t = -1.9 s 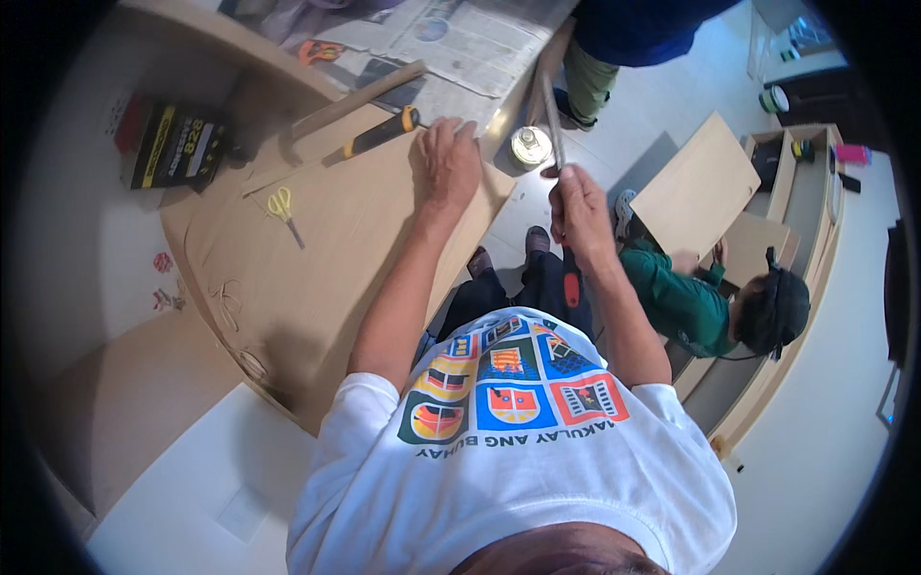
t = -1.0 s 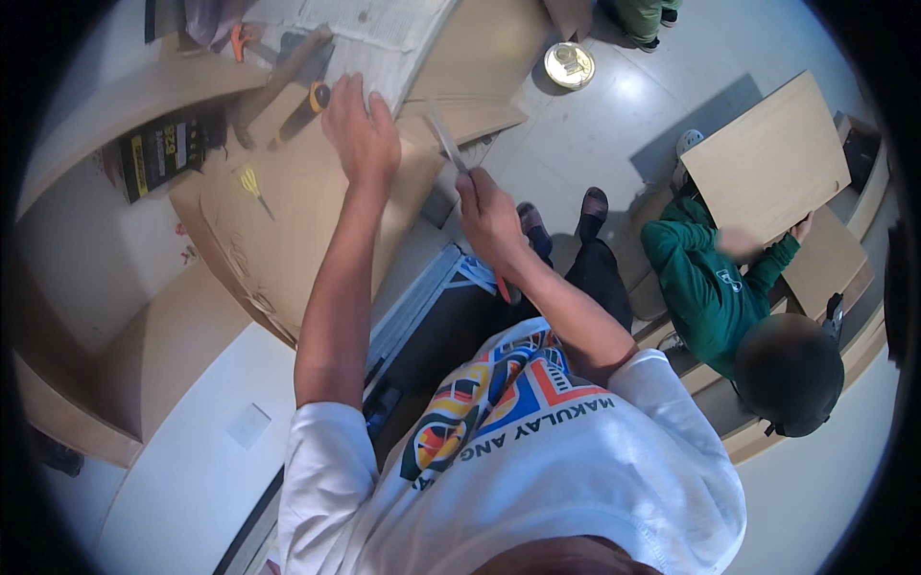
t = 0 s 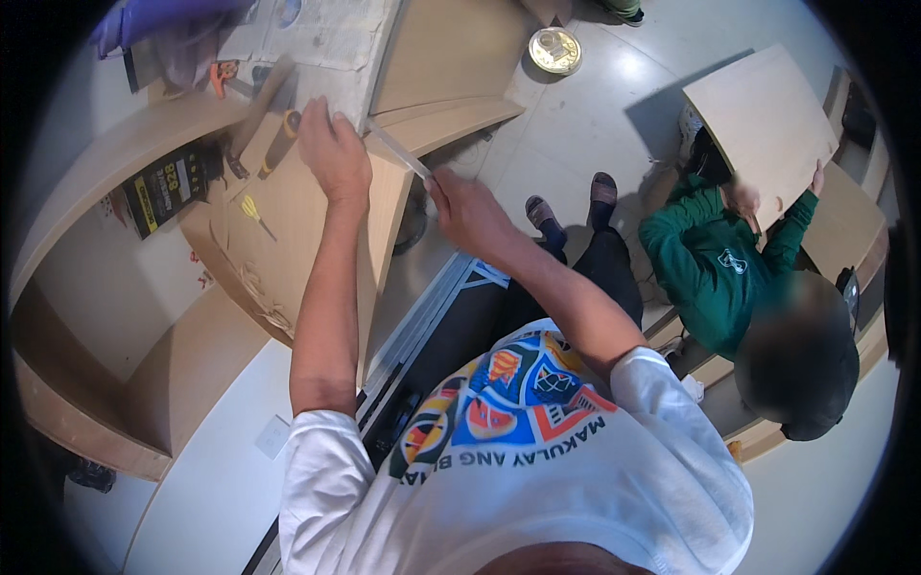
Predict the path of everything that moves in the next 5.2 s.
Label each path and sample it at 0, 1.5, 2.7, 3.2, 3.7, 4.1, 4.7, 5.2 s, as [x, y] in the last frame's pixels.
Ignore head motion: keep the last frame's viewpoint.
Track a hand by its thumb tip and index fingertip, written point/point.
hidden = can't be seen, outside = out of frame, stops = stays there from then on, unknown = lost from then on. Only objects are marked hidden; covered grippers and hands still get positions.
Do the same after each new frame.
metal file with red and black handle: [443, 193] [462, 232] [471, 227] [461, 209] [454, 242] [448, 220] [439, 219] [455, 260]
right hand: [428, 185]/[443, 190] [453, 227]/[463, 237] [464, 219]/[472, 225] [456, 213]/[465, 222] [444, 223]/[442, 250] [435, 215]/[428, 213] [432, 206]/[422, 202] [459, 236]/[435, 248]

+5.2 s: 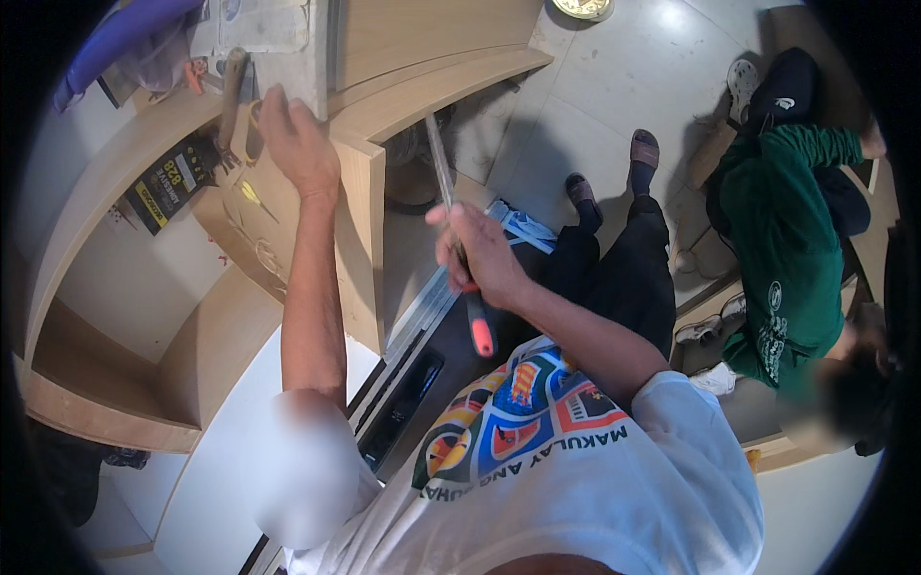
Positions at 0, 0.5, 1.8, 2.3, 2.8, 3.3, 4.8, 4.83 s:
metal file with red and black handle: [455, 233] [430, 274] outside outside stops
left hand: [295, 102]/[278, 87] [301, 103]/[284, 91] [325, 83]/[306, 70] [341, 98]/[323, 75] [331, 96]/[322, 76] [331, 103]/[318, 84] [336, 112]/[315, 88] [337, 113]/[315, 89]
right hand: [452, 208]/[429, 221] [423, 243]/[410, 272] [300, 6]/outside [413, 144]/[409, 132] [436, 149]/[432, 140] [436, 144]/[435, 138] [428, 152]/[427, 152] [428, 154]/[427, 153]

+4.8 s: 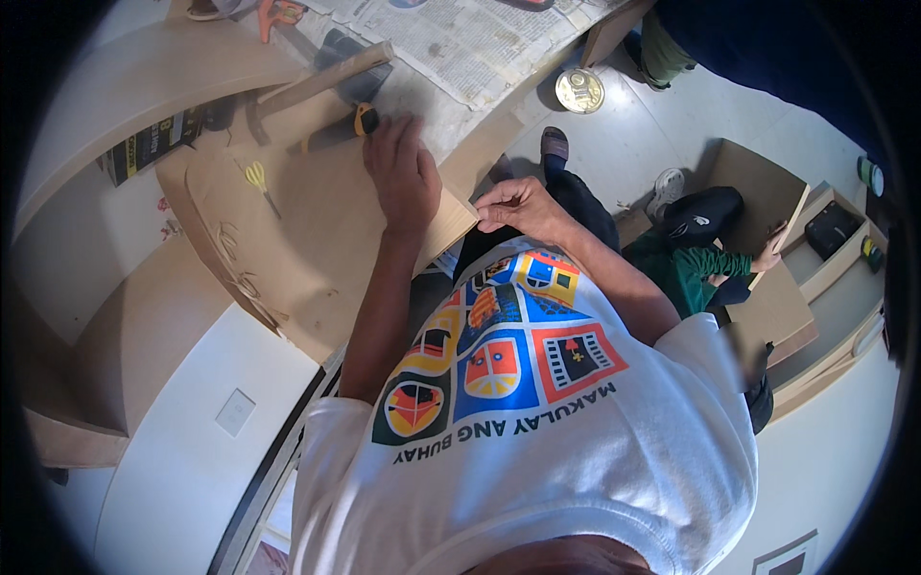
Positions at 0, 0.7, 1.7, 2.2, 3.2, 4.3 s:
black and yellow utility knife: [335, 132] [335, 132] [335, 132] [334, 128] [532, 229] [536, 204]
left hand: [420, 148]/[418, 120] [418, 145]/[416, 117] [418, 150]/[416, 125] [491, 220]/[484, 196] [465, 234]/[469, 214] [360, 146]/[342, 130]
right hand: [481, 213]/[474, 209] [487, 226]/[479, 215] [512, 208]/[504, 200] [384, 110]/[379, 97] [517, 208]/[527, 214] [502, 203]/[507, 189]

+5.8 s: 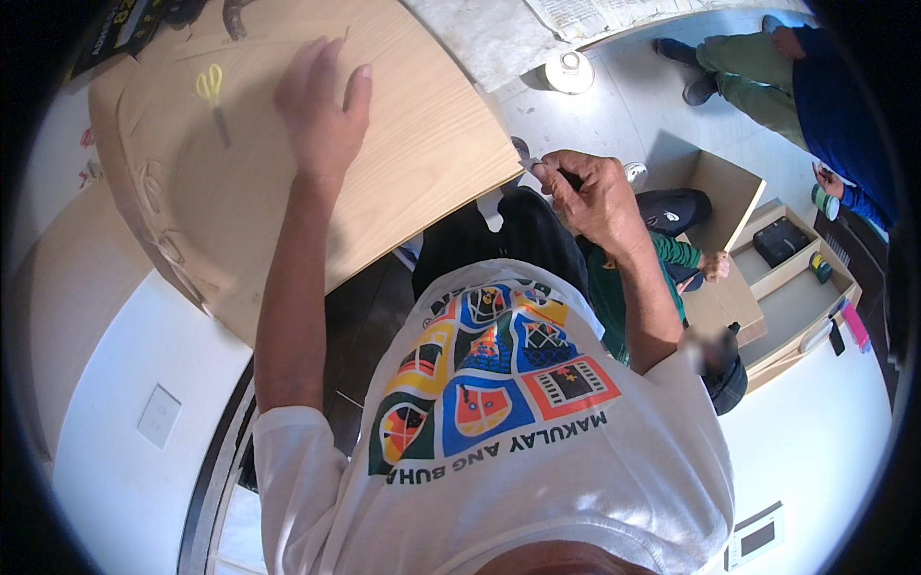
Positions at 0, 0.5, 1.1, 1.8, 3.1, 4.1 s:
black and yellow utility knife: [564, 184] [558, 203] [544, 207] [578, 234] outside outside
left hand: [365, 72]/[343, 43] [366, 72]/[340, 42] [357, 65]/[334, 39] [473, 128]/[474, 113] [517, 166]/[511, 161] [513, 146]/[506, 127]
right hand: [538, 171]/[542, 177] [531, 167]/[536, 184] [520, 157]/[521, 169] [598, 198]/[587, 182] outside unknown

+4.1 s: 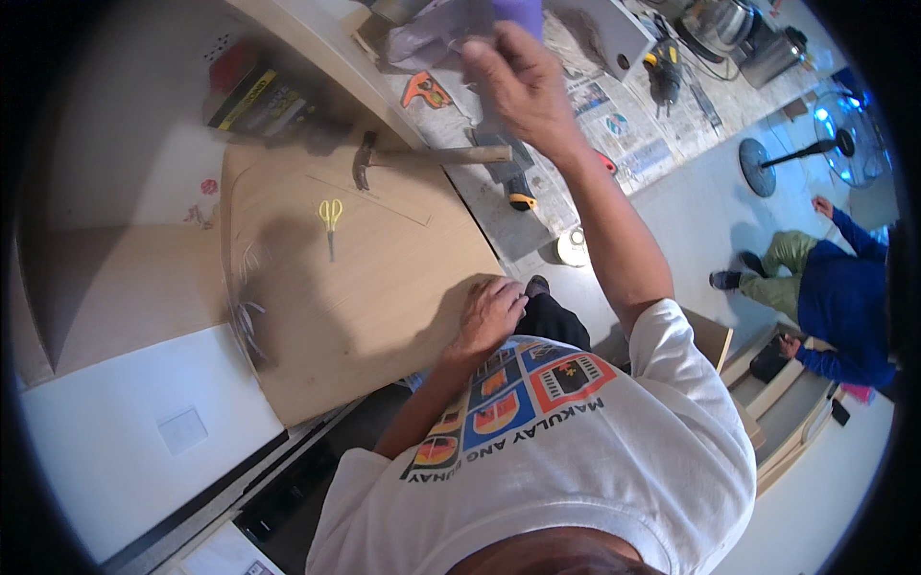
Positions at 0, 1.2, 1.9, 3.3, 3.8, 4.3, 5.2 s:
long flat metal bar: [486, 79] [520, 339] [514, 343] [508, 342] [519, 353] [511, 330] [525, 354]
left hand: [524, 303]/[520, 290] [539, 274]/[529, 245] [543, 279]/[514, 202] [541, 281]/[523, 206] [550, 292]/[531, 226] [545, 267]/[518, 204] [554, 296]/[534, 237]
right hand: [466, 53]/[466, 50] [512, 350]/[535, 322] [507, 358]/[533, 330] [499, 362]/[529, 335] [504, 378]/[537, 352] [506, 349]/[534, 320] [511, 368]/[513, 372]

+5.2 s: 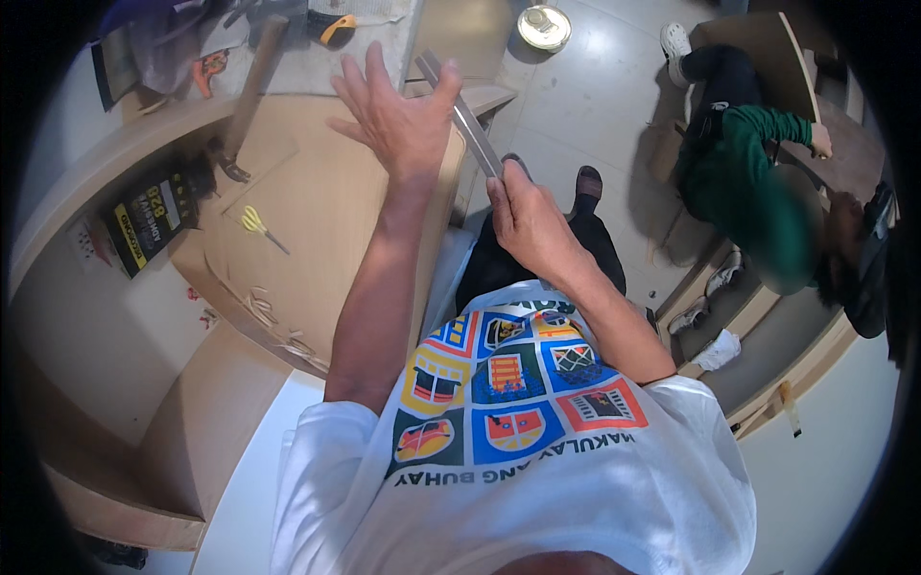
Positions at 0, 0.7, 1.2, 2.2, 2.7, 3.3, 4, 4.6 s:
long flat metal bar: [486, 158] [550, 141] [522, 96] [485, 144] [467, 114] [473, 129] [460, 131] [426, 118]
left hand: [455, 73]/[369, 51] [457, 104]/[443, 93] [455, 109]/[449, 108] [415, 131]/[414, 136] [353, 122]/[334, 126] [422, 72]/[337, 83] [412, 88]/[351, 82] [390, 87]/[336, 94]
right hand: [482, 187]/[495, 190] [549, 162]/[540, 151] [525, 117]/[519, 110] [494, 158]/[510, 159] [475, 130]/[492, 136] [488, 146]/[507, 150] [482, 155]/[500, 155] [443, 129]/[459, 132]

